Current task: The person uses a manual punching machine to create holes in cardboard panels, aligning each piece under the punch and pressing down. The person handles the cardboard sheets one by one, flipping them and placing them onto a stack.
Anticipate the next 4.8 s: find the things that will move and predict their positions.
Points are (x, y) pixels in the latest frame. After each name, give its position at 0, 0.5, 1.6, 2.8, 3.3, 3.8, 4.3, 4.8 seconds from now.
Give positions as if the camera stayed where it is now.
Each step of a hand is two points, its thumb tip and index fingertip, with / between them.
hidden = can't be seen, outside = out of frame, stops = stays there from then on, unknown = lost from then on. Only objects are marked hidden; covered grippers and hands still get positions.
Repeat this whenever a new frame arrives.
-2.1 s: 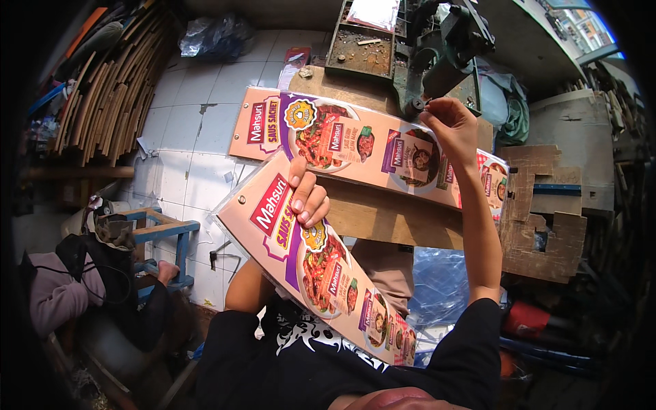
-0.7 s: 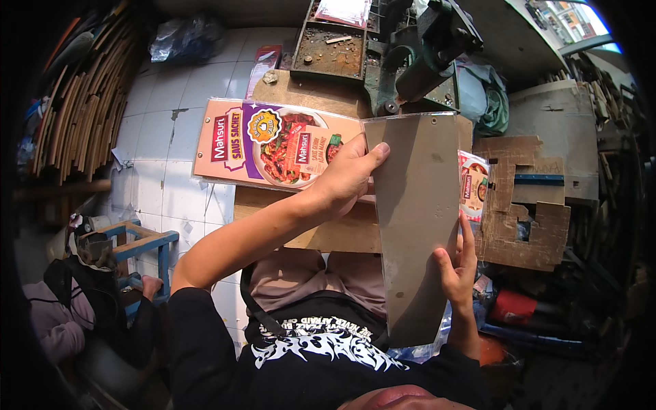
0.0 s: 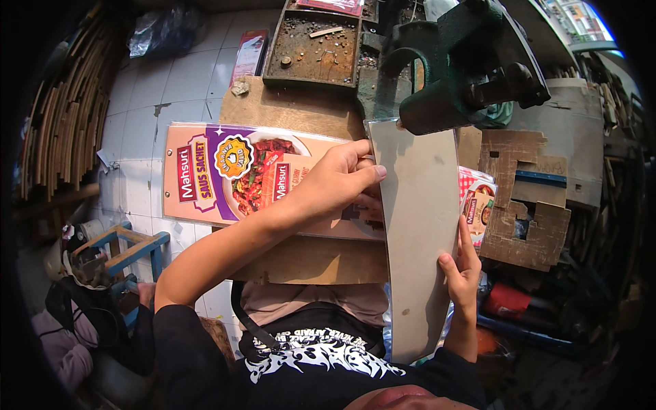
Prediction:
printed Mahsuri cardboard panel: (422, 234) (419, 225) (417, 218) (423, 244) (335, 332) (336, 323) (369, 310) (366, 309)
left hand: (387, 169)/(393, 160) (386, 171)/(396, 164) (385, 176)/(394, 165) (385, 174)/(391, 169) (303, 245)/(325, 256) (270, 296)/(305, 244) (250, 296)/(269, 273) (269, 292)/(273, 276)

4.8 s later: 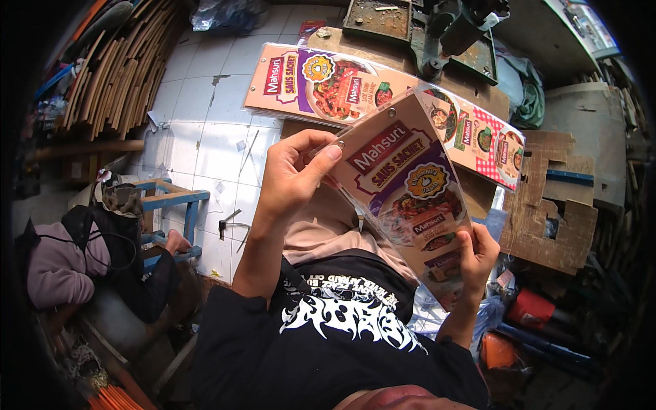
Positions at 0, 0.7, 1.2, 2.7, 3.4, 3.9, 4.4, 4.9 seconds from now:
printed Mahsuri cardboard panel: (418, 207) (391, 207) (384, 203) (395, 192) (364, 214) (374, 239) (378, 235) (406, 189)
left hand: (338, 151)/(342, 145) (302, 154)/(306, 154) (294, 150)/(300, 150) (296, 146)/(308, 135) (274, 171)/(281, 170) (244, 208)/(251, 206) (239, 211)/(246, 209) (240, 170)/(247, 159)
right hand: (461, 231)/(463, 227) (440, 227)/(444, 221) (433, 221)/(437, 215) unknown

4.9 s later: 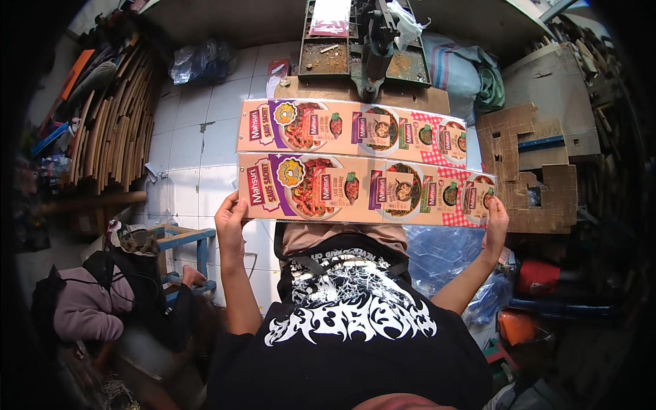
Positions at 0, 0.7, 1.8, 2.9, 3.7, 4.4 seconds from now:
printed Mahsuri cardboard panel: (366, 190) (361, 157) (396, 164) (352, 131) (354, 152) (358, 155)
stack of printed cardboard panels: (346, 127) (346, 127) (346, 127) hidden (352, 143) (356, 145)
left hand: (241, 199)/(244, 191) (234, 162)/(235, 155) (255, 164)/(260, 149) (236, 139)/(228, 138) (251, 134)/(251, 129) (245, 164)/(231, 137)
right hand: (492, 199)/(487, 194) (487, 171)/(490, 165) (515, 189)/(513, 186) (467, 139)/(469, 136) (467, 156)/(468, 145) (491, 163)/(492, 141)

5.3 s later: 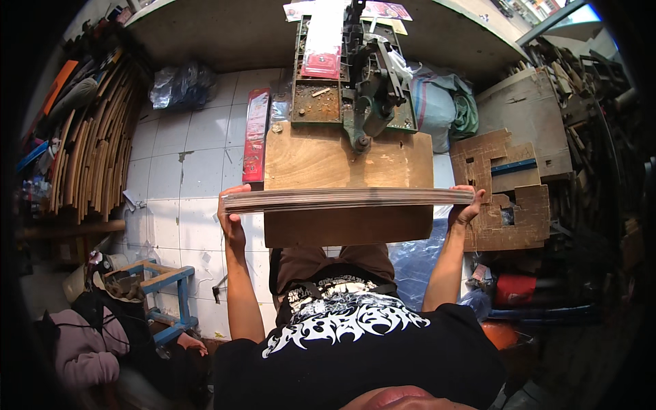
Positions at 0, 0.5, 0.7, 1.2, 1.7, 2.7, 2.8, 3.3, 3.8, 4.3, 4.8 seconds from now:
printed Mahsuri cardboard panel: (354, 204) (351, 205) (351, 203) (350, 191) (354, 196) (356, 194) (356, 194) (351, 196) (348, 197) (348, 197) (361, 208)
left hand: (233, 218)/(243, 190) (232, 202)/(240, 191) (230, 200)/(240, 189) (256, 148)/(252, 171) (264, 155)/(253, 179) (264, 152)/(253, 176) (264, 150)/(253, 175) (253, 166)/(236, 167) (249, 194)/(239, 192) (243, 191)/(239, 189) (253, 207)/(254, 184)
right hand: (486, 192)/(462, 190) (474, 193)/(463, 194) (474, 192)/(462, 193) (463, 170)/(452, 183) (393, 163)/(395, 160) (321, 102)/(319, 100) (317, 99)/(313, 97) (429, 182)/(428, 177) (457, 212)/(456, 211) (462, 211)/(461, 210) (469, 221)/(468, 219)

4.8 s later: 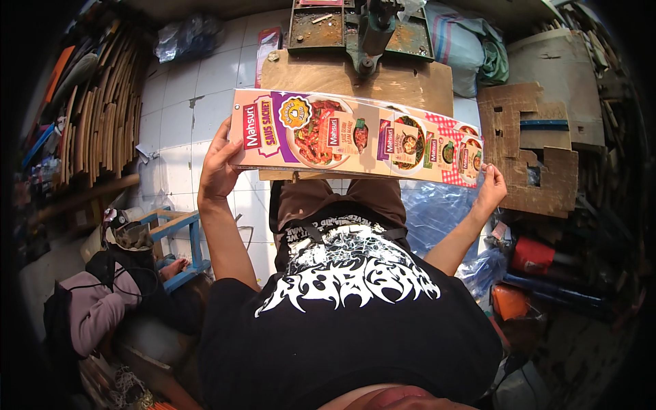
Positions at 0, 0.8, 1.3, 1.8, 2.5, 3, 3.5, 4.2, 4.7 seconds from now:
printed Mahsuri cardboard panel: (371, 139) (371, 195) (371, 202) (361, 206) (352, 211) (348, 214) (366, 202) (370, 203) (375, 187)
small bent metal wire tool: hidden (374, 147) (357, 154) hidden hidden hidden (367, 159) (369, 175) (376, 152)
left hand: (238, 137)/(243, 114) (313, 191)/(322, 143) (317, 206)/(331, 148) (323, 216)/(334, 154) (318, 228)/(333, 160) (315, 230)/(327, 164) (309, 212)/(317, 167) (285, 191)/(293, 170) (310, 200)/(305, 160)
right hand: (492, 166)/(492, 164) (387, 143)/(372, 133) (361, 156)/(360, 145) (351, 168)/(352, 158) (352, 182)/(346, 174) (344, 193)/(334, 173) (376, 159)/(375, 150) (371, 177)/(370, 172) (377, 151)/(377, 144)

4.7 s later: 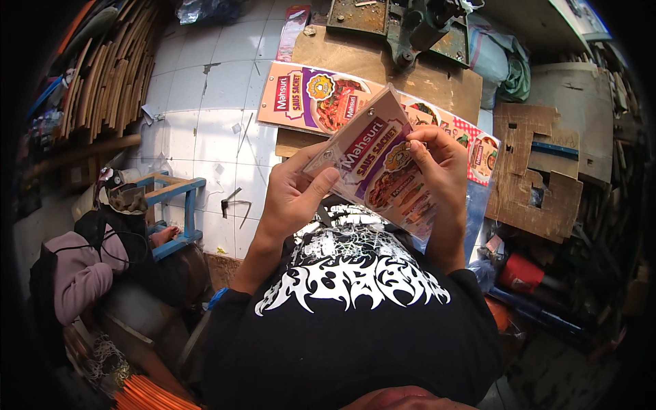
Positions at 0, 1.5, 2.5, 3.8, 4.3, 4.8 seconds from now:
printed Mahsuri cardboard panel: (395, 179) (396, 162) (385, 173) (390, 181) (370, 234) (357, 257)
small bent metal wire tool: (408, 145) hidden (407, 158) (419, 166) (422, 189) (352, 201)
left hand: (338, 181)/(336, 139) (361, 198)/(351, 146) (309, 159)/(310, 137) (298, 162)/(304, 133) (306, 170)/(330, 164) (303, 198)/(329, 181)
right hand: (409, 144)/(410, 137) (359, 178)/(364, 160) (412, 165)/(408, 158) (424, 174)/(423, 166) (410, 192)/(411, 181) (350, 196)/(350, 184)

